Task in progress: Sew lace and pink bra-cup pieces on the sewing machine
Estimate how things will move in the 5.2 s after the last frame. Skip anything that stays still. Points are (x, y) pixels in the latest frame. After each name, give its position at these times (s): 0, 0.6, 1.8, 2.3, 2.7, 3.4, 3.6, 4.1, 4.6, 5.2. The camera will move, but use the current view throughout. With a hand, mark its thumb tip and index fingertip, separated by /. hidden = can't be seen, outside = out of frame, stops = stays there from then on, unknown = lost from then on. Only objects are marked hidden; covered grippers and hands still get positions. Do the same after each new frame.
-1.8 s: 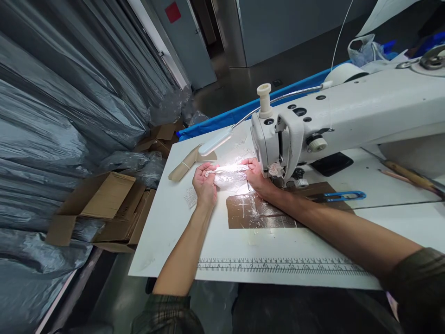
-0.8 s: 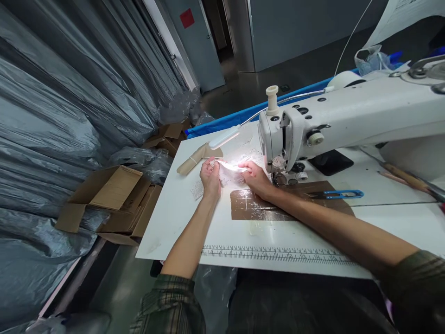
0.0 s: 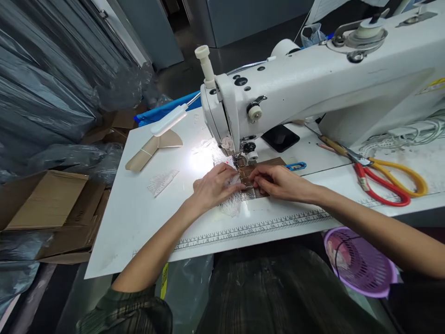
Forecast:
white lace piece: (234, 196) (224, 199) (226, 206) (231, 194) (227, 188) (230, 190) (233, 201) (243, 193) (224, 192) (218, 193)
left hand: (242, 186)/(241, 177) (230, 186)/(233, 183) (236, 191)/(238, 196) (237, 194)/(237, 188) (231, 199)/(230, 198) (238, 218)/(234, 204) (239, 189)/(240, 180) (228, 197)/(229, 199) (218, 193)/(215, 187) (214, 175)/(215, 166)
right hand: (257, 183)/(250, 184) (236, 183)/(239, 181) (241, 183)/(246, 185) (260, 184)/(262, 183) (249, 192)/(254, 194) (244, 173)/(251, 185) (241, 186)/(249, 195) (258, 156)/(266, 166) (242, 189)/(243, 179) (225, 184)/(235, 185)

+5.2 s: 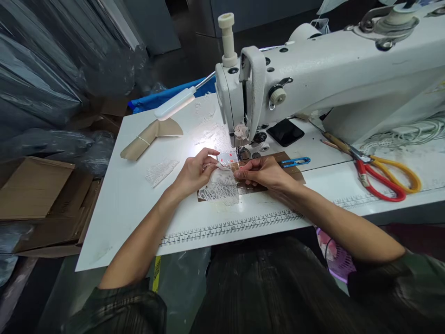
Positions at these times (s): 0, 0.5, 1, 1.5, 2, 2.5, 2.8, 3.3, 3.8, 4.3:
white lace piece: (221, 185) (224, 182) (216, 182) (225, 176) (223, 177) (224, 177) (223, 176) (221, 176) (227, 184) (230, 187)
left hand: (218, 166)/(219, 157) (226, 187)/(224, 183) (231, 279)/(230, 281) (231, 187)/(229, 189) (232, 183)/(228, 185) (229, 177)/(222, 183) (225, 173)/(221, 181) (235, 197)/(237, 193) (227, 189)/(228, 182) (228, 186)/(230, 178)
right hand: (231, 175)/(240, 177) (239, 161)/(243, 171) unknown

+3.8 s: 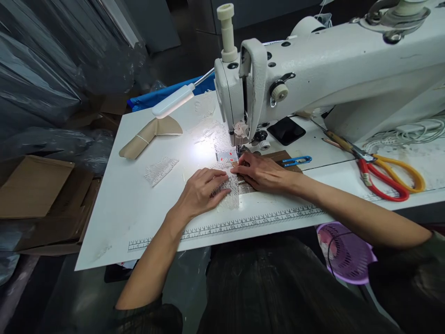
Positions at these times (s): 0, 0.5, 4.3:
white lace piece: (227, 184) (230, 187) (217, 181)
left hand: (227, 189)/(228, 181) (228, 186)/(230, 177) (265, 212)/(267, 218)

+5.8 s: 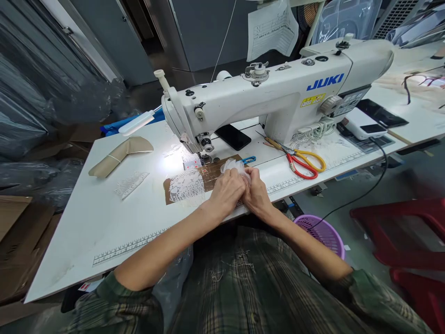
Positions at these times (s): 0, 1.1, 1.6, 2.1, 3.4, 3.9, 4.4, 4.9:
pale pink fabric bundle with paper pattern: (235, 171) (230, 176) (253, 145) (246, 133) hidden hidden hidden hidden
blue thread snips: (248, 161) (248, 161) (248, 161) (248, 161) (248, 161) (248, 161) (248, 161) (239, 164)
left hand: (236, 183)/(240, 187) (229, 177)/(229, 180) (205, 195)/(211, 184) (193, 233)/(210, 211) (191, 223)/(210, 210) (194, 225)/(209, 211) (181, 199)/(173, 176) (179, 168)/(182, 166)
right hand: (242, 177)/(240, 171) (234, 185)/(234, 185) (245, 159)/(254, 156) (239, 131)/(239, 131) unknown

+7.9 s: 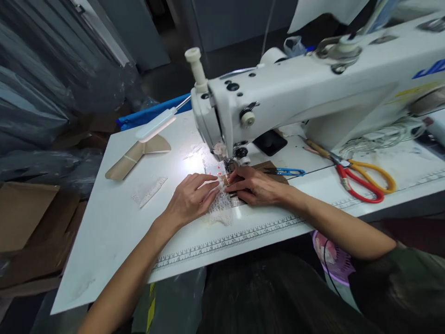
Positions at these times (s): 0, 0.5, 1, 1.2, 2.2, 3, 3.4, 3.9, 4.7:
white lace piece: (219, 202) (207, 188) (209, 199) stops
pale pink fabric bundle with paper pattern: (292, 131) (279, 161) (265, 195) (261, 209) (259, 210) (263, 212) (267, 220) (281, 208) (276, 202)
left hand: (216, 193)/(220, 187) (230, 212)/(240, 210) (271, 218)/(259, 192) (267, 226)/(253, 195) (258, 233)/(246, 201) (254, 217)/(248, 209) (260, 225)/(261, 221) (285, 257)/(286, 264) (267, 206)/(278, 201)
right hand: (237, 190)/(226, 192) (275, 123)/(272, 117) (278, 218)/(273, 211) (278, 239)/(275, 225) (290, 174)/(295, 178) (269, 228)/(265, 216) (265, 228)/(260, 221) (295, 177)/(286, 193) (274, 184)/(268, 192)

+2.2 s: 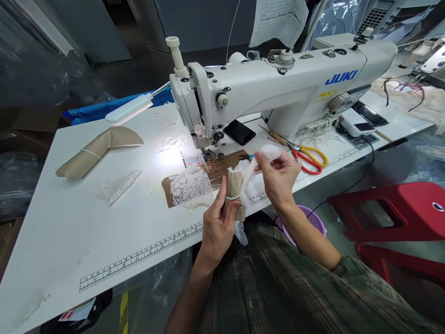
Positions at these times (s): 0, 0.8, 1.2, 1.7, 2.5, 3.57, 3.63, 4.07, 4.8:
pale pink fabric bundle with paper pattern: (237, 190) (241, 189) (245, 194) (256, 182) (251, 179) (243, 171) (242, 172) (235, 178) (232, 183)
left hand: (237, 203)/(226, 179) (233, 190)/(227, 186) (238, 195)/(239, 192) (259, 214)/(260, 218) (243, 178)/(251, 174) (254, 174)/(244, 168) (255, 176)/(243, 168) (243, 177)/(231, 167) (236, 172)/(231, 163)
right hand: (258, 149)/(262, 154) (245, 194)/(242, 189) (242, 194)/(238, 193) (261, 152)/(256, 169) (247, 159)/(243, 170) (247, 176)/(246, 182) (246, 180)/(245, 184) (277, 160)/(272, 177) (236, 166)/(234, 174)

